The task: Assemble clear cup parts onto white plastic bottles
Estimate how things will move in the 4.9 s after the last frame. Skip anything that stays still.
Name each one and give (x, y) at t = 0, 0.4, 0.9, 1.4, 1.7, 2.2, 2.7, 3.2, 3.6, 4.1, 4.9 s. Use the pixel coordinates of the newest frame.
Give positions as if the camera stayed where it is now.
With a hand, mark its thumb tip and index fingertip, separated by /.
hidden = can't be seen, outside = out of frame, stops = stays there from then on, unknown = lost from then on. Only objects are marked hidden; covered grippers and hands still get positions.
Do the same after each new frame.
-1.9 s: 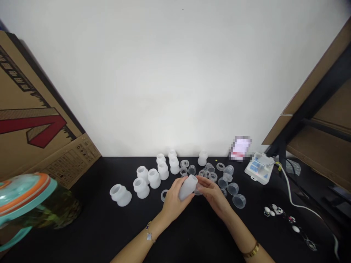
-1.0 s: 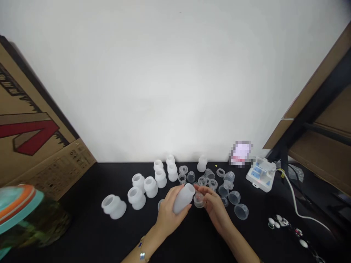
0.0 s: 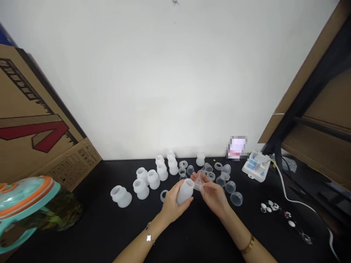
white plastic bottle: (185, 192) (185, 190) (183, 189) (186, 192) (191, 200) (191, 199) (193, 203) (191, 199) stops
clear plastic collar cap: (199, 183) (197, 189) (194, 190) (201, 181) (201, 181) (202, 178) (200, 178) (199, 179) (197, 182) (196, 182) (194, 181)
left hand: (190, 197)/(187, 181) (191, 196)/(186, 179) (187, 193)/(184, 178) (194, 197)/(188, 184) (199, 205)/(195, 191) (198, 202)/(195, 190) (201, 206)/(197, 194) (197, 198)/(196, 190) stops
right hand: (204, 184)/(201, 173) (198, 187)/(194, 179) (196, 187)/(194, 179) (201, 178)/(198, 175) (203, 177)/(200, 175) (206, 174)/(204, 173) (204, 174)/(203, 172) (203, 175)/(199, 174) (201, 177)/(198, 176) (199, 179)/(195, 177) (197, 185)/(193, 176)

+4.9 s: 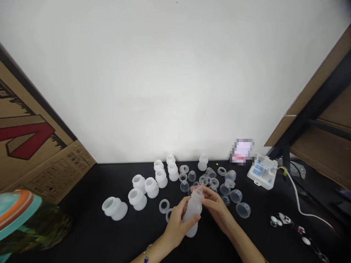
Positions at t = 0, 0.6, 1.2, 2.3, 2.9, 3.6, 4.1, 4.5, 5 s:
right hand: (202, 199)/(196, 187) (201, 198)/(198, 186) (202, 196)/(198, 186) (204, 194)/(198, 185) (206, 191)/(201, 182) (203, 195)/(200, 183) stops

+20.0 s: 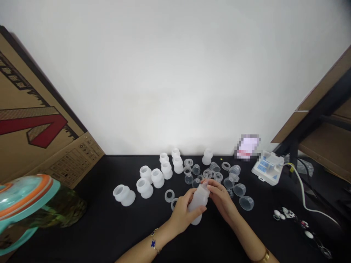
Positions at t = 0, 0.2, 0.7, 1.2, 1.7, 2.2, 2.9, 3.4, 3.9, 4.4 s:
right hand: (207, 185)/(204, 184) (207, 185)/(205, 184) (207, 185)/(205, 185) (206, 186)/(201, 184) (207, 187)/(205, 189) (206, 188)/(208, 192) (205, 188)/(206, 192) (205, 187)/(206, 192) (205, 187)/(206, 191) (205, 186)/(203, 188)

